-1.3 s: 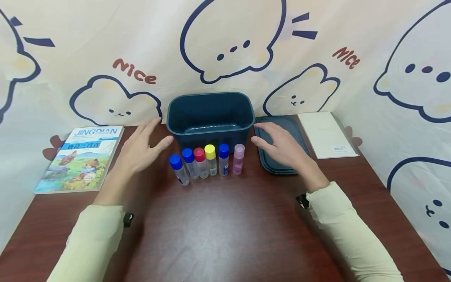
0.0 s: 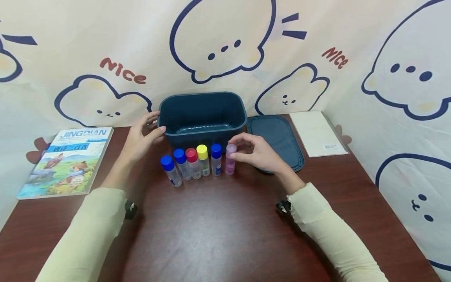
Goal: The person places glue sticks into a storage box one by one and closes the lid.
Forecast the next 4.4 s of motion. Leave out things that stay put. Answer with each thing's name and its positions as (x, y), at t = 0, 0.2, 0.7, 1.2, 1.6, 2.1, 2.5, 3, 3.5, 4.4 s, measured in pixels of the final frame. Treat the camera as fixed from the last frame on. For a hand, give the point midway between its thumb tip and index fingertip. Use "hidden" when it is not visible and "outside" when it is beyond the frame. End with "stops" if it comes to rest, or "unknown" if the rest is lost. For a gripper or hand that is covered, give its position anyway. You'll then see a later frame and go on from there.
pink glue stick: (230, 160) (230, 159) (231, 159) (234, 148) (234, 140) (236, 130) (234, 126) (232, 118) (229, 111) (219, 111)
right hand: (226, 149) (225, 149) (227, 146) (234, 137) (236, 128) (242, 116) (241, 112) (241, 103) (237, 97) (219, 96)

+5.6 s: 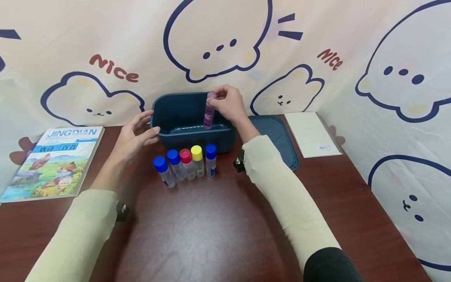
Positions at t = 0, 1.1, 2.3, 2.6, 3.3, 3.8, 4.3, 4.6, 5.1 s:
right hand: (206, 95) (203, 101) (203, 100) (203, 96) (205, 103) (212, 114) (212, 129) (211, 136) (207, 147)

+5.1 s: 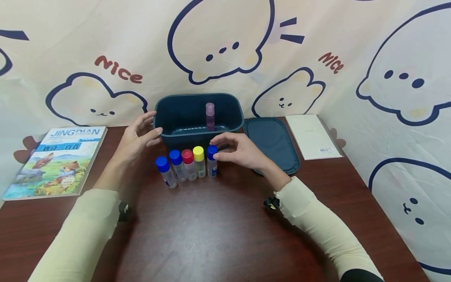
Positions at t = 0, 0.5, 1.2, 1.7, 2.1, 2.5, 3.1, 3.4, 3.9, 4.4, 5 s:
blue-capped glue stick: (212, 162) (213, 162) (214, 160) (218, 150) (219, 142) (219, 136) (216, 121) (214, 116) stops
right hand: (209, 148) (207, 151) (211, 148) (216, 138) (220, 130) (222, 124) (224, 109) (224, 105) (220, 103) (216, 101) (212, 100)

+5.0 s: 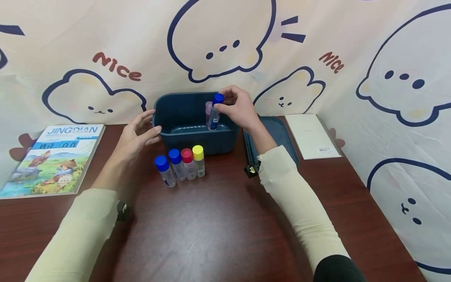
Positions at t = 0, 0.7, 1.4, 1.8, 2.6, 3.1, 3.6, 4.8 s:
blue-capped glue stick: (216, 112) (217, 115) (218, 120) stops
right hand: (212, 99) (208, 106) (209, 112) (208, 114) (208, 110) (209, 105) (209, 104) (202, 132)

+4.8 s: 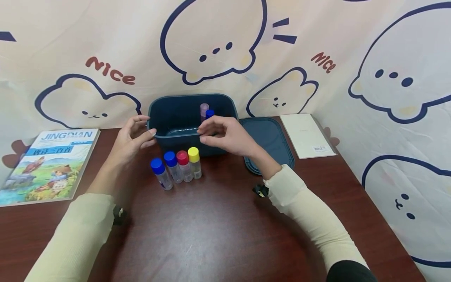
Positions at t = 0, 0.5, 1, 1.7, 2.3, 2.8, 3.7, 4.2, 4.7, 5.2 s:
yellow-capped glue stick: (195, 163) (195, 163) (195, 163) (195, 163) (197, 159) (200, 149) (207, 119) (216, 112) (217, 117) (213, 122)
right hand: (197, 134) (194, 149) (190, 153) (189, 154) (191, 149) (197, 136) (214, 106) (219, 99) (212, 109) (209, 117)

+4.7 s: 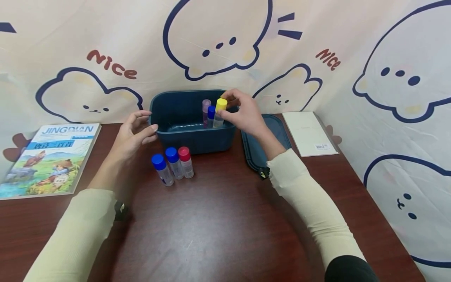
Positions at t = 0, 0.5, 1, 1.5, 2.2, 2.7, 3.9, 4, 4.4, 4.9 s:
yellow-capped glue stick: (220, 114) (216, 119) stops
right hand: (215, 105) (211, 113) (209, 118) (208, 121) (208, 118) (210, 112) (188, 136) (187, 140) (184, 147) (180, 153)

